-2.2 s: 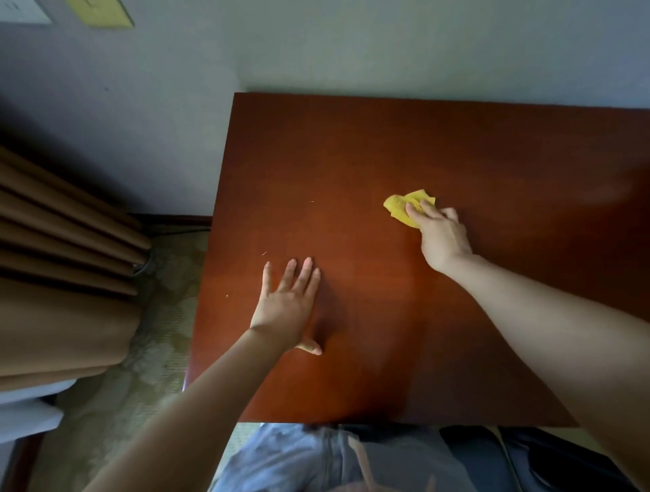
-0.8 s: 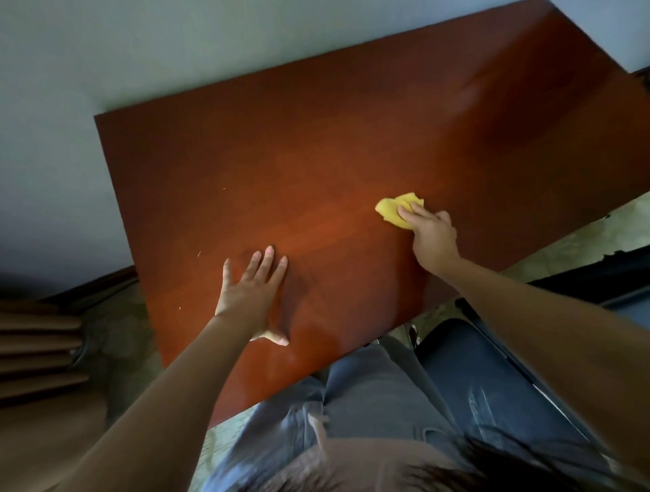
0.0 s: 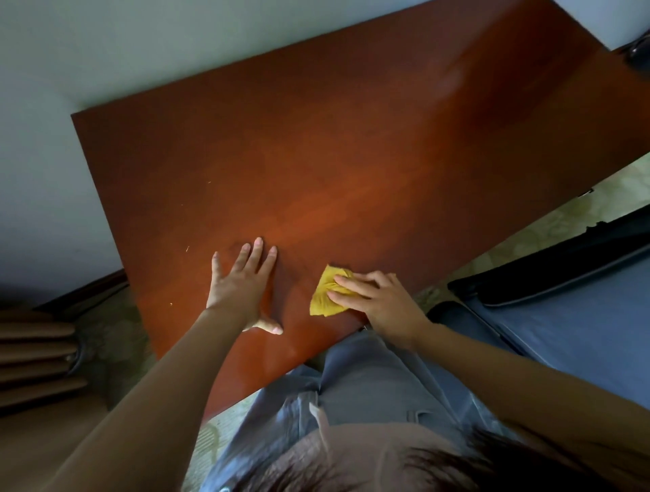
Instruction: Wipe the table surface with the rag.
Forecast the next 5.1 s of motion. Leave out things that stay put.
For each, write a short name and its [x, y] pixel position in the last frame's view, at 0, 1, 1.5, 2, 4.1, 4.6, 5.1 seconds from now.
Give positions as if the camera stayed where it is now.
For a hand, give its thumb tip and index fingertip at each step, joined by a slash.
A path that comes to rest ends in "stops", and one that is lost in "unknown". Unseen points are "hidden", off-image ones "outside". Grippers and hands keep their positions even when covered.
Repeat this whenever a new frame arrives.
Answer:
yellow rag: [333, 290] [303, 184] [288, 290] [349, 255] [179, 227] [242, 323] [267, 234]
left hand: [283, 333]/[272, 243] [281, 299]/[262, 244] [248, 287]/[236, 245] [291, 315]/[252, 241] [228, 366]/[137, 308] [217, 383]/[137, 312] [208, 387]/[135, 310]
right hand: [371, 305]/[333, 295] [332, 192]/[298, 176] [330, 295]/[290, 296] [388, 236]/[340, 254] [214, 227]/[169, 223] [267, 317]/[241, 336] [291, 227]/[264, 236]

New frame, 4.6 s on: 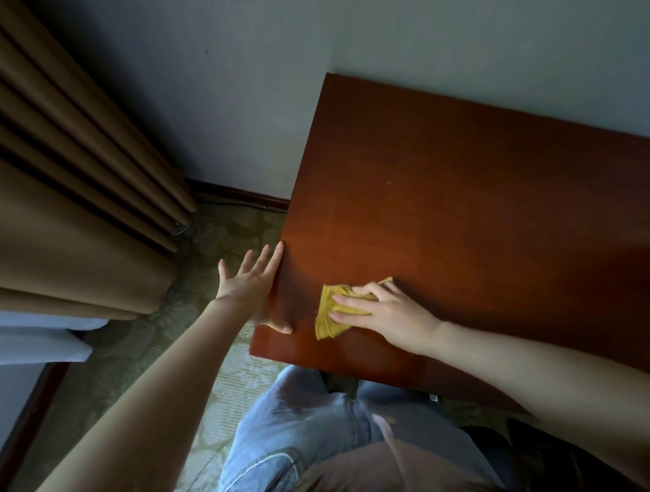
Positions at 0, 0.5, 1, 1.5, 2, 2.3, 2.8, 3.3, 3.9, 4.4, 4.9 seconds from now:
yellow rag: [340, 308] [407, 255] [332, 230] [356, 310] [400, 189] [374, 162] [293, 244] [348, 354] [430, 318] [296, 338] [402, 367]
left hand: [292, 337]/[278, 241] [283, 333]/[279, 239] [283, 333]/[278, 242] [302, 297]/[299, 225] [303, 290]/[298, 216] [295, 282]/[295, 218] [241, 289]/[267, 228] [264, 345]/[308, 268] [252, 348]/[308, 274] [250, 309]/[311, 272] [272, 311]/[310, 272]
right hand: [362, 319]/[332, 317] [432, 264]/[404, 255] [359, 251]/[326, 224] [388, 313]/[351, 315] [435, 204]/[400, 180] [389, 180]/[371, 155] [300, 267]/[290, 240] [352, 402]/[345, 363] [429, 349]/[430, 305] [301, 369]/[289, 345] [432, 423]/[400, 365]

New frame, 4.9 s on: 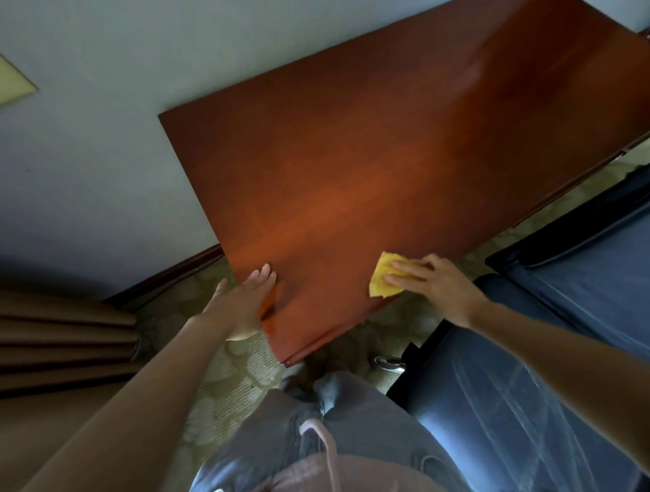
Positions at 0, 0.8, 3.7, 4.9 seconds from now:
yellow rag: [390, 275] [295, 257] [257, 159] [278, 161]
left hand: [270, 319]/[274, 268] [243, 292]/[241, 261] [257, 187]/[181, 172] [260, 191]/[180, 171]
right hand: [437, 292]/[387, 274] [299, 280]/[285, 256] [279, 159]/[254, 162] [305, 157]/[275, 163]

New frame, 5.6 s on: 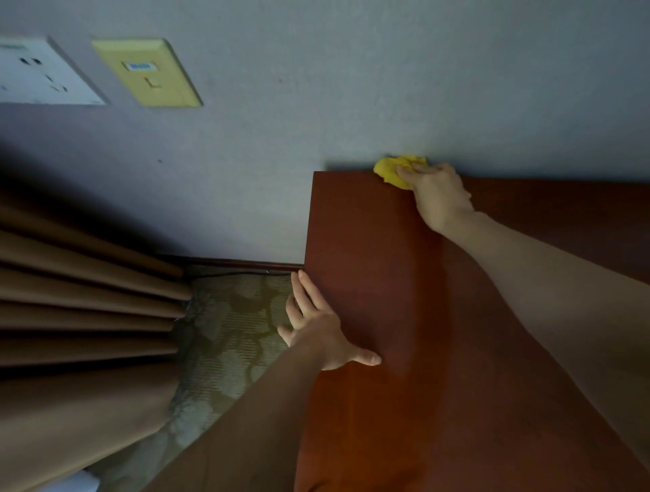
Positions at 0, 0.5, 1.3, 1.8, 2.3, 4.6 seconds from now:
yellow rag: [402, 171] [321, 223] [401, 211] [358, 192] [406, 344] [455, 207]
left hand: [380, 362]/[298, 272] [379, 362]/[299, 270] [378, 363]/[298, 270] [377, 361]/[298, 271] [367, 368]/[297, 269] [377, 372]/[352, 269]
right hand: [419, 180]/[399, 163] [335, 234]/[312, 219] [418, 227]/[400, 212] [374, 202]/[357, 188] [426, 372]/[398, 353] [481, 226]/[461, 205]

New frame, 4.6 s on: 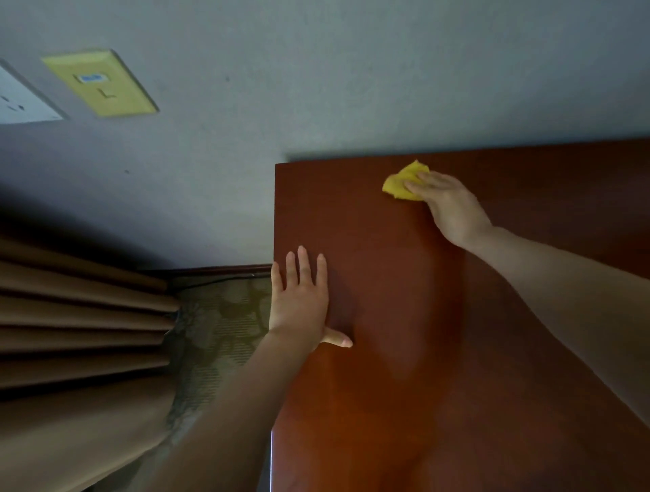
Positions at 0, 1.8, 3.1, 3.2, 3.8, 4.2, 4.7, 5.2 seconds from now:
yellow rag: [408, 182] [441, 163] [507, 329] [503, 292] [435, 227] [393, 349] [499, 460] [528, 347]
left hand: [351, 340]/[318, 248] [378, 328]/[355, 238] [403, 403]/[397, 297] [402, 402]/[397, 297] [409, 399]/[393, 300] [374, 450]/[338, 342] [369, 486]/[337, 371] [357, 454]/[340, 369]
right hand: [434, 196]/[413, 179] [459, 175]/[442, 158] [527, 347]/[498, 331] [519, 307]/[494, 294] [445, 240]/[426, 215] [413, 373]/[388, 354] outside/[495, 476] [536, 372]/[527, 333]

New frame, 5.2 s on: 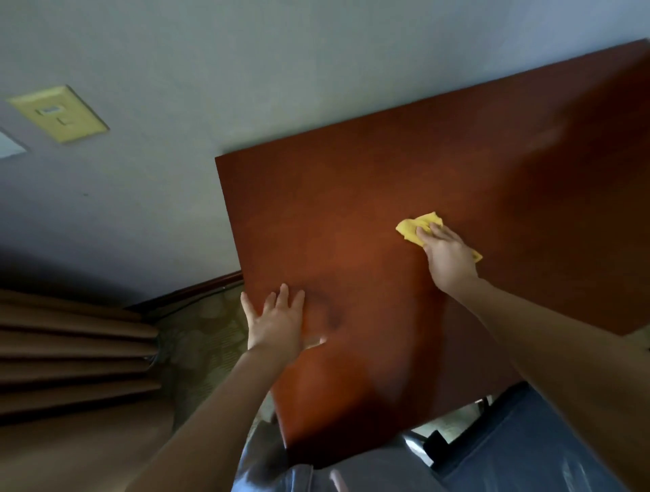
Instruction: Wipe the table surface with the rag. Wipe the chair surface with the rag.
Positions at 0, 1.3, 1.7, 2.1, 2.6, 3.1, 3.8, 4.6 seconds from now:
yellow rag: [424, 230] [433, 351] [422, 285] [336, 341] [371, 428] [499, 315] [460, 287] outside
left hand: [324, 331]/[299, 283] [321, 374]/[332, 316] [310, 333]/[317, 296] [320, 328]/[326, 288] [372, 365]/[388, 314] [374, 359]/[388, 315] [371, 352]/[381, 313] outside
right hand: [432, 244]/[421, 222] [467, 386]/[433, 357] [423, 297]/[417, 274] [333, 367]/[324, 347] [394, 448]/[368, 436] [514, 341]/[497, 318] [464, 310]/[455, 279] outside

